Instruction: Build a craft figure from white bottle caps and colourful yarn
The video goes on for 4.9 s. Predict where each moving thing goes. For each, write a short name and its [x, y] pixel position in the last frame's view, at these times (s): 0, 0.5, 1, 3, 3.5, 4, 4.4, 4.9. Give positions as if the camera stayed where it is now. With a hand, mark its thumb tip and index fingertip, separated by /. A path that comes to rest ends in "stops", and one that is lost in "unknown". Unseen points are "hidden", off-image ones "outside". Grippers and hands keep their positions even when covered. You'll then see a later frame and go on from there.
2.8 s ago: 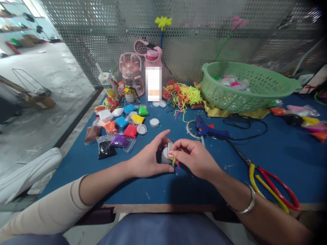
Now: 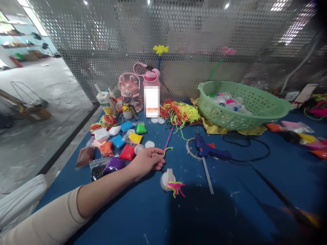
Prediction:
red and yellow scissors: hidden [213, 173] [202, 162] hidden hidden [269, 209] stops
pink and yellow yarn strands: [167, 147] [166, 147] [168, 152] [165, 153] stops
left hand: [165, 157]/[164, 154] [163, 155]/[163, 156] [167, 157]/[166, 161] [162, 151]/[163, 153] [157, 149]/[167, 142] [165, 142]/[167, 130] [168, 150]/[162, 128] [148, 164]/[157, 158]

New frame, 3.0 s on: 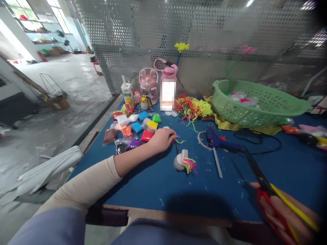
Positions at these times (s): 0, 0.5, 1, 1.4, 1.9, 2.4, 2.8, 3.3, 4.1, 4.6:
pink and yellow yarn strands: [178, 140] [177, 141] [177, 141] [177, 141] [177, 141] [171, 137] [180, 137] [180, 139] stops
tangled pile of colourful yarn: [194, 108] [194, 108] [194, 108] [194, 108] [194, 108] [194, 108] [194, 108] [194, 108] [188, 107] [186, 106]
left hand: [177, 136]/[177, 139] [172, 134]/[181, 130] [182, 126]/[184, 117] [188, 129]/[184, 110] [169, 140]/[177, 136] [179, 175]/[177, 143] [176, 185]/[178, 148] [178, 132]/[178, 128] [186, 107]/[182, 104] [184, 98]/[184, 101]

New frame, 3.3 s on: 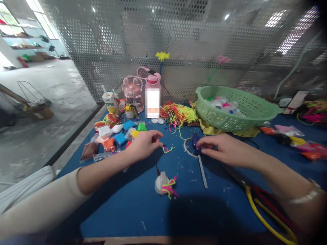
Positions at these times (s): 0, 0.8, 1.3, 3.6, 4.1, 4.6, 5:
red and yellow scissors: [253, 194] [253, 194] [253, 194] [253, 194] [254, 193] [254, 192] [204, 181]
black yarn strand: hidden hidden hidden [166, 132] [161, 142] [166, 137] [172, 138]
tangled pile of colourful yarn: [179, 114] [174, 114] [171, 115] [181, 114] stops
left hand: [162, 143]/[162, 139] [171, 115]/[168, 112] [168, 107]/[168, 109] [157, 131]/[155, 135] [149, 159]/[152, 150] [159, 145]/[161, 142] [167, 142]/[166, 140]
right hand: [201, 150]/[196, 148] [172, 113]/[171, 108] [171, 114]/[168, 107] [194, 125]/[189, 112] unknown

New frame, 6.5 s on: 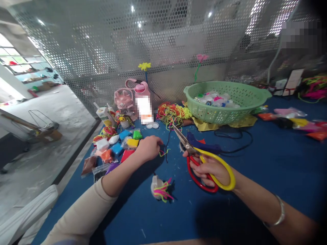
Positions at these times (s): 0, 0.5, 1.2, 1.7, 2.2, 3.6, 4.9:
red and yellow scissors: [197, 157] [196, 157] [190, 160] [187, 141] [188, 155] [187, 172] [186, 175]
left hand: [158, 145]/[162, 146] [152, 151]/[154, 149] [150, 150]/[155, 141] [148, 150]/[153, 143] [169, 146]/[164, 148] [156, 152]/[151, 150] [162, 157]/[153, 158]
right hand: [195, 169]/[185, 154] [194, 171]/[185, 157] [190, 171]/[183, 158] [188, 149]/[182, 135] [189, 166]/[180, 147] [194, 183]/[179, 171] [191, 188]/[177, 177]

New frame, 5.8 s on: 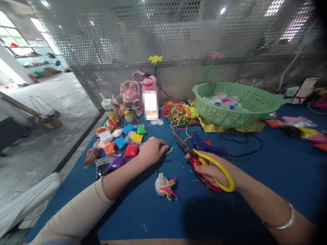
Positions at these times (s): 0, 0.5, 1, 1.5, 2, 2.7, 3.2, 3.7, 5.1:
red and yellow scissors: [199, 159] [197, 165] [197, 168] [196, 167] [194, 169] [199, 158] [203, 155] [202, 156] [196, 167]
black yarn strand: [171, 142] [171, 143] [171, 141] [171, 141] [171, 141] [172, 141] [172, 141] [174, 138] [168, 134]
left hand: [167, 147]/[167, 149] [168, 149]/[167, 152] [165, 143]/[166, 147] [166, 144]/[165, 148] [167, 145]/[166, 150] [167, 143]/[168, 144] [165, 138]/[167, 130] [177, 140]/[172, 140] [166, 129]/[165, 133]
right hand: [194, 168]/[186, 156] [192, 172]/[184, 162] [196, 180]/[184, 166] [195, 178]/[183, 165] [193, 180]/[181, 168] [194, 166]/[186, 155] [196, 164]/[188, 150] [197, 164]/[188, 151] [199, 179]/[183, 164]

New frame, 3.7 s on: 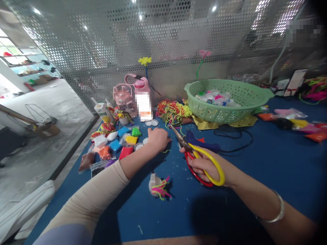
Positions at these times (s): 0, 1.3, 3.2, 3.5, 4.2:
red and yellow scissors: [194, 154] [188, 165] hidden hidden hidden
pink and yellow yarn strands: [166, 151] [166, 151] [166, 151] [166, 151] [159, 144]
black yarn strand: [169, 138] [161, 134] [158, 150] stops
left hand: [171, 139]/[167, 140] [158, 130]/[157, 133] [148, 169]/[151, 168] [147, 168]/[148, 167] [141, 165]/[143, 156]
right hand: [189, 162]/[181, 150] [190, 177]/[176, 163] unknown

